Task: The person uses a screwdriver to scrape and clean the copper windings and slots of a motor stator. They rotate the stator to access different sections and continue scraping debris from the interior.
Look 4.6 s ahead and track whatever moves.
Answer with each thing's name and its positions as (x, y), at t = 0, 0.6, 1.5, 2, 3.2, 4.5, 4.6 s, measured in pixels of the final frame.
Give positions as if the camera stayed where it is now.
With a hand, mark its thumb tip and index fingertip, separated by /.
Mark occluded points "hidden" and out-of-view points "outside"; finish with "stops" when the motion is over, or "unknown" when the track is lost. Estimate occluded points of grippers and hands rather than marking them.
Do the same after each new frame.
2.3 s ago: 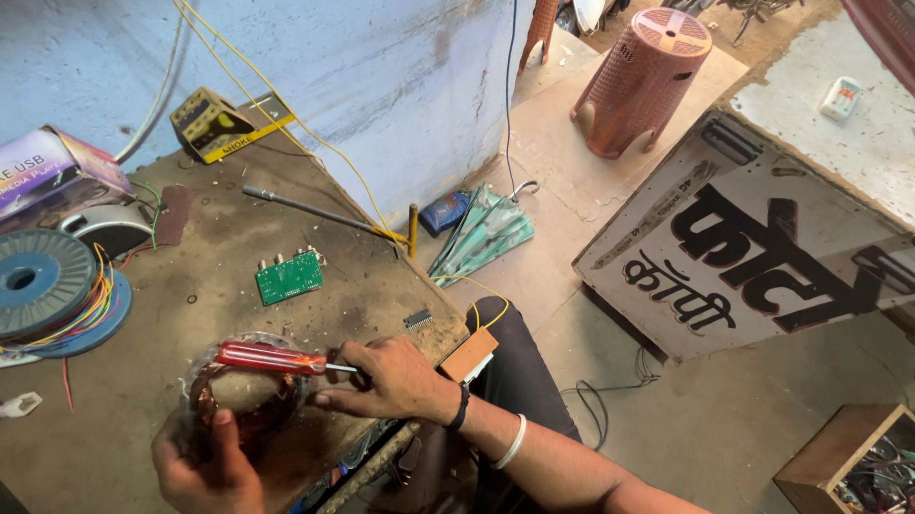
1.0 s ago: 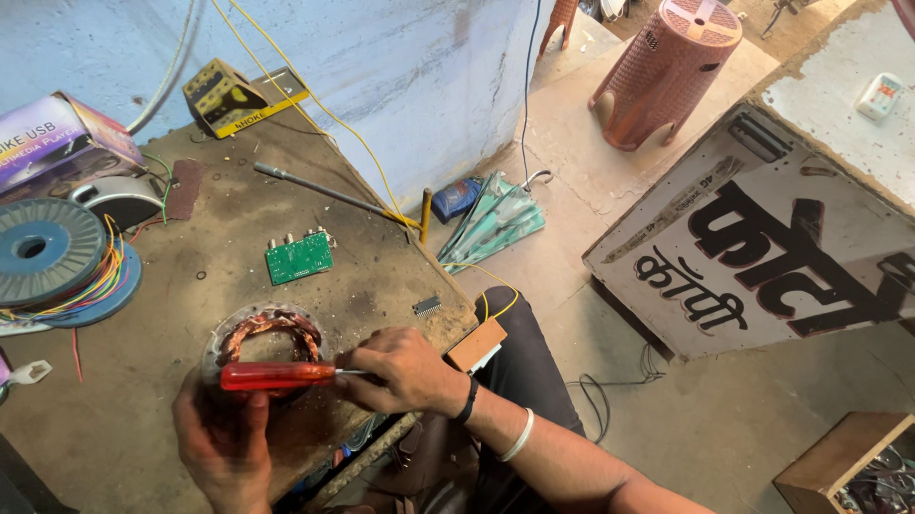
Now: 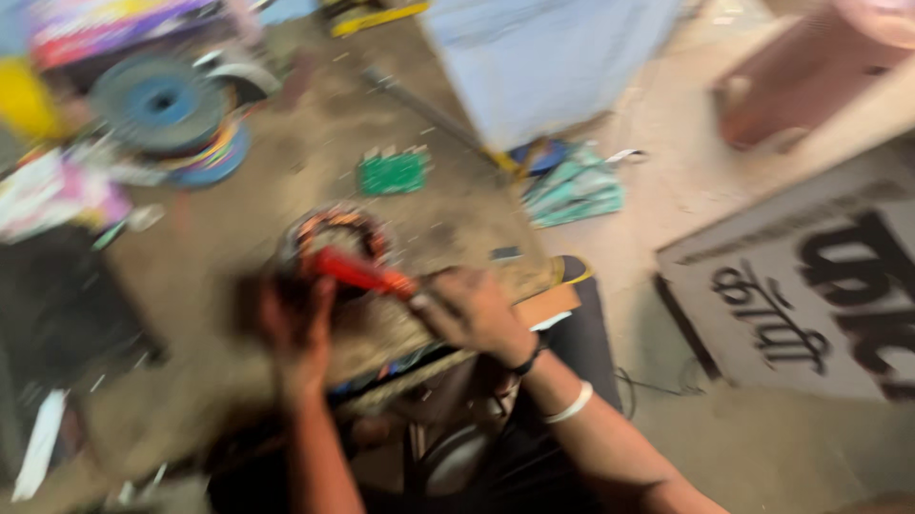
copper-wound motor stator: (336, 253) (339, 253) (358, 260) (350, 274) (354, 272) (361, 282) (366, 279)
red-handled screwdriver: (400, 286) (414, 276) (435, 249) (418, 233) stops
left hand: (324, 285)/(302, 264) (329, 278)/(289, 245) (348, 291)/(301, 254) (332, 302)/(292, 250) (351, 310)/(302, 236) (383, 328)/(293, 248) (391, 326)/(298, 251)
right hand: (416, 303)/(420, 289) (430, 289)/(430, 281) (411, 251)/(409, 250) (423, 243)/(447, 240) (403, 279)/(370, 242) (415, 270)/(379, 255) (412, 263)/(379, 256)

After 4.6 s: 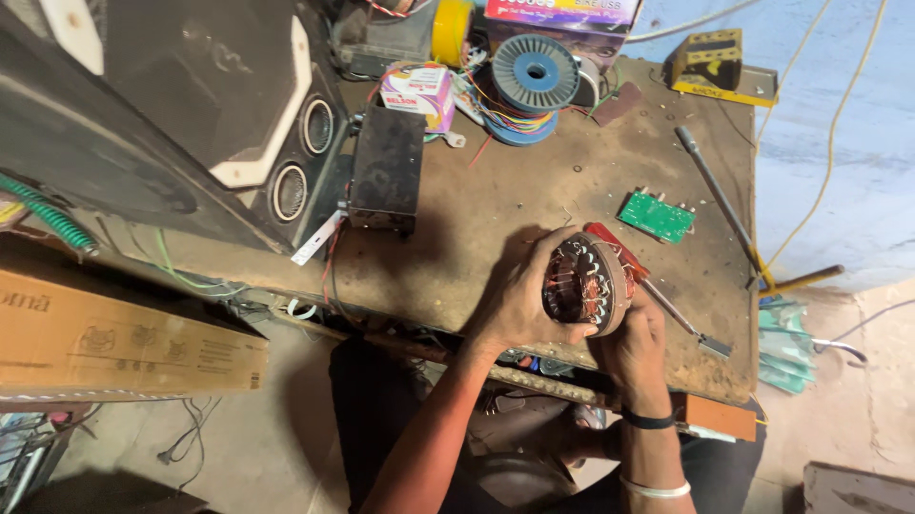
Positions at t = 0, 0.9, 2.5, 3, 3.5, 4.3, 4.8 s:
copper-wound motor stator: (586, 283) (589, 272) (545, 265) (553, 267) (561, 269) (575, 275) (579, 276)
left hand: (589, 332)/(568, 227) (568, 295)/(566, 237) (546, 284)/(536, 221) unknown
right hand: (623, 297)/(599, 272) (614, 300)/(607, 275) (568, 301)/(565, 278) (586, 299)/(587, 260) (579, 306)/(572, 282) (605, 312)/(601, 286) (614, 310)/(606, 283)

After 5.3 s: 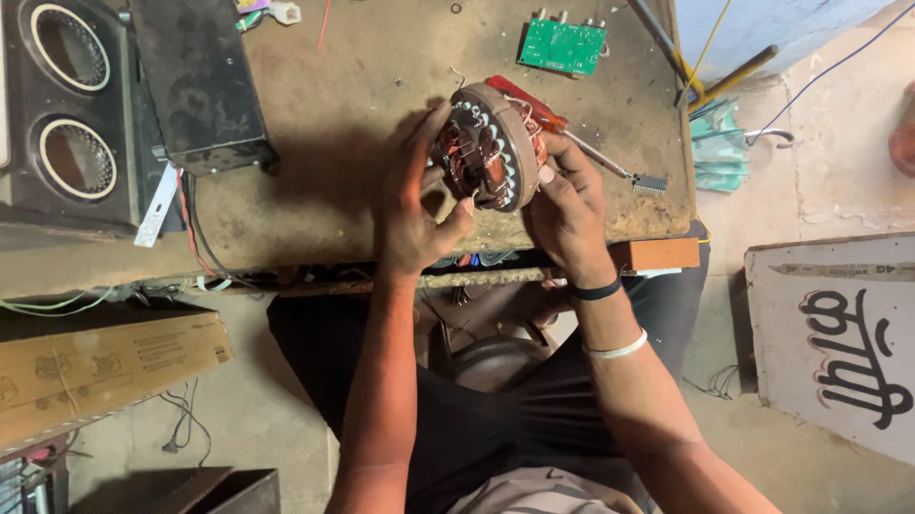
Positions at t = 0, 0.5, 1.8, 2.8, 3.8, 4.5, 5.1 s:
copper-wound motor stator: (490, 147) (504, 136) (460, 150) (447, 151) (447, 165) (449, 163) (482, 155)
left hand: (468, 193)/(439, 107) (481, 184)/(467, 169) (412, 161)/(419, 161) (439, 205)/(430, 158) (447, 207)/(430, 178) (429, 198)/(430, 188) (455, 203)/(454, 178)
right hand: (545, 172)/(531, 141) (545, 165)/(533, 132) (503, 180)/(493, 147) (495, 193)/(484, 152) (495, 204)/(480, 165) (498, 197)/(492, 161) (513, 192)/(512, 162)

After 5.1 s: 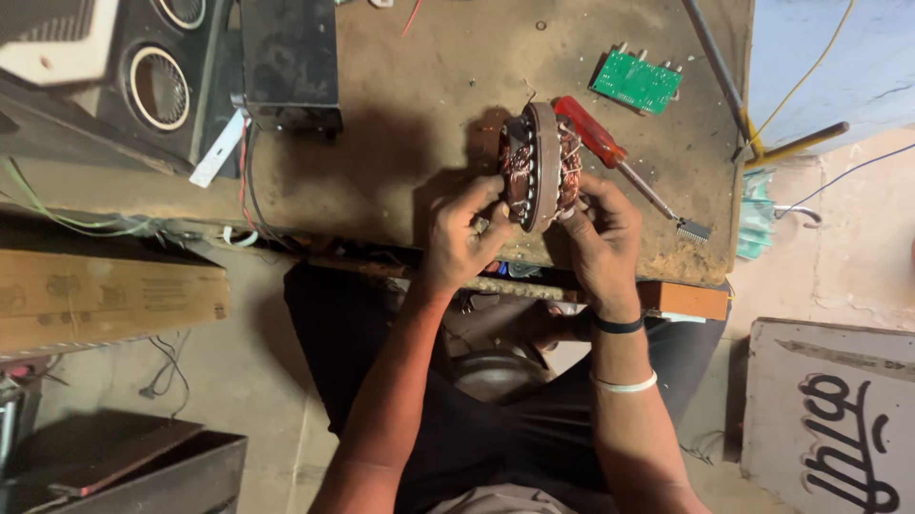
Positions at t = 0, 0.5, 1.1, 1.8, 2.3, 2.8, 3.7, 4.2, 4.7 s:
copper-wound motor stator: (539, 167) (539, 164) (538, 168) (518, 152) (491, 133) (512, 142) stops
red-handled screwdriver: (615, 158) (615, 158) (615, 158) (615, 158) (615, 158) (615, 158) (636, 158) (601, 271) (621, 332)
left hand: (502, 207)/(507, 183) (495, 201)/(505, 180) (496, 199)/(504, 191) (493, 192)/(489, 172) (498, 166)/(487, 149) (496, 176)/(501, 159) (486, 178)/(493, 152) (428, 203)/(508, 147) (433, 197)/(507, 166)
right hand: (559, 209)/(565, 180) (553, 210)/(560, 185) (565, 214)/(563, 187) (561, 206)/(561, 174) (569, 196)/(569, 168) (572, 197)/(570, 173) (664, 191)/(675, 189) (608, 305)/(602, 295) (597, 353)/(582, 347)

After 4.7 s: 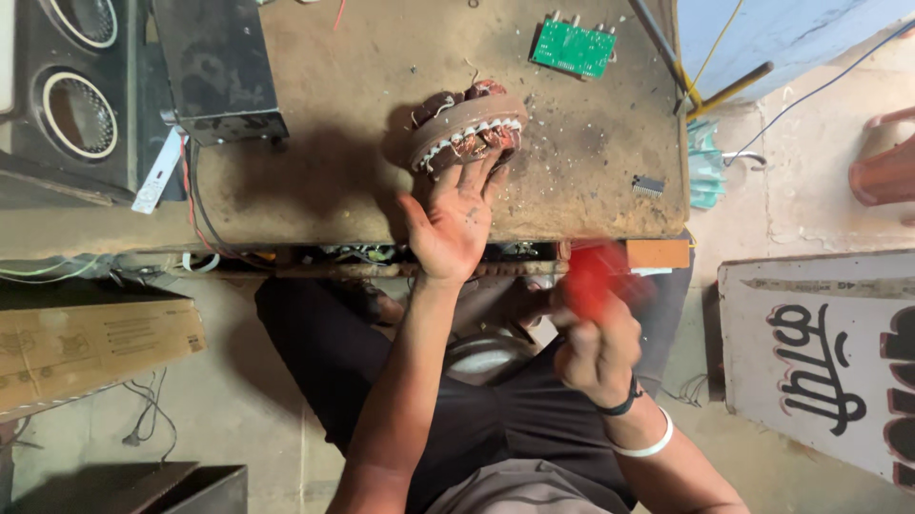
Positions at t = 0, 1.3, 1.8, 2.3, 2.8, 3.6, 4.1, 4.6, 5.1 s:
copper-wound motor stator: (466, 128) (466, 135) (474, 137) (473, 139) (475, 140) (472, 134) (470, 137) (482, 152) (473, 143)
red-handled screwdriver: (593, 293) (599, 352) (614, 367) (507, 250) (518, 268) (517, 256) (517, 279) (651, 137) (584, 147)
left hand: (391, 190)/(461, 149) (431, 175)/(483, 160) (437, 175)/(484, 169) (437, 175)/(486, 162) (438, 167)/(480, 169) (435, 175)/(481, 147) (454, 185)/(471, 156) (497, 191)/(489, 168) (481, 183)/(471, 176)
right hand: (574, 317)/(560, 314) (570, 343)/(550, 325) (545, 337)/(533, 315) (516, 287)/(514, 295) (517, 288)/(510, 308) (519, 282)/(509, 311) (518, 295)/(506, 324) (613, 158)/(587, 176) (558, 176)/(552, 182)

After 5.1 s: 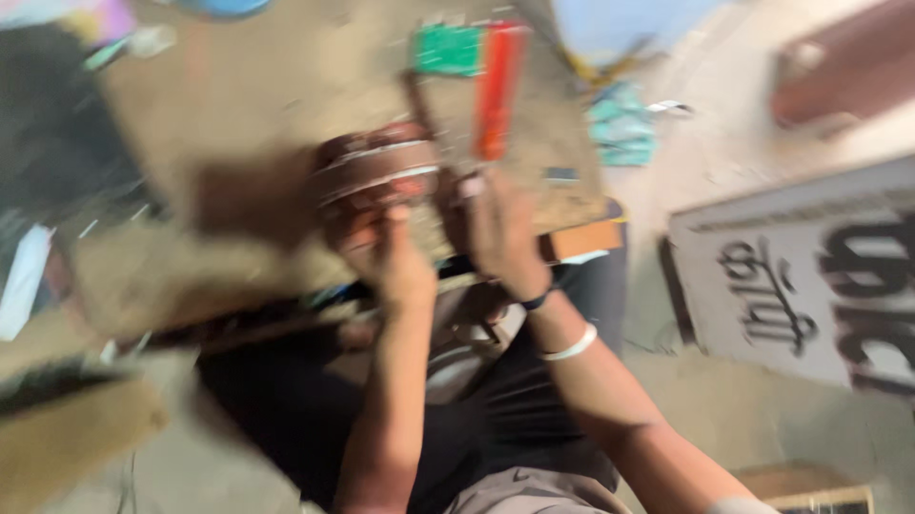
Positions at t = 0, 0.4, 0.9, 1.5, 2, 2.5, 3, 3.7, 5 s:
copper-wound motor stator: (376, 168) (364, 168) (414, 157) (380, 168) (364, 174) (350, 177) (345, 181) (374, 173) (375, 164)
red-handled screwdriver: (490, 150) (441, 148) (434, 148) (432, 156) (433, 161) (435, 163) (437, 162) (463, 158) (465, 156)
left hand: (394, 208)/(383, 201) (410, 193)/(399, 139) (450, 165)/(447, 124) (413, 205)/(406, 175) (389, 211)/(385, 179) (363, 221)/(370, 188) (352, 222)/(333, 205) (390, 206)/(374, 185) (410, 202)/(399, 191)
right hand: (471, 185)/(468, 190) (436, 196)/(440, 184) (430, 197)/(446, 203) (431, 201)/(448, 202) (430, 203)/(445, 199) (432, 203)/(445, 198) (437, 204)/(452, 201) (451, 190)/(478, 207) (453, 189)/(478, 206)

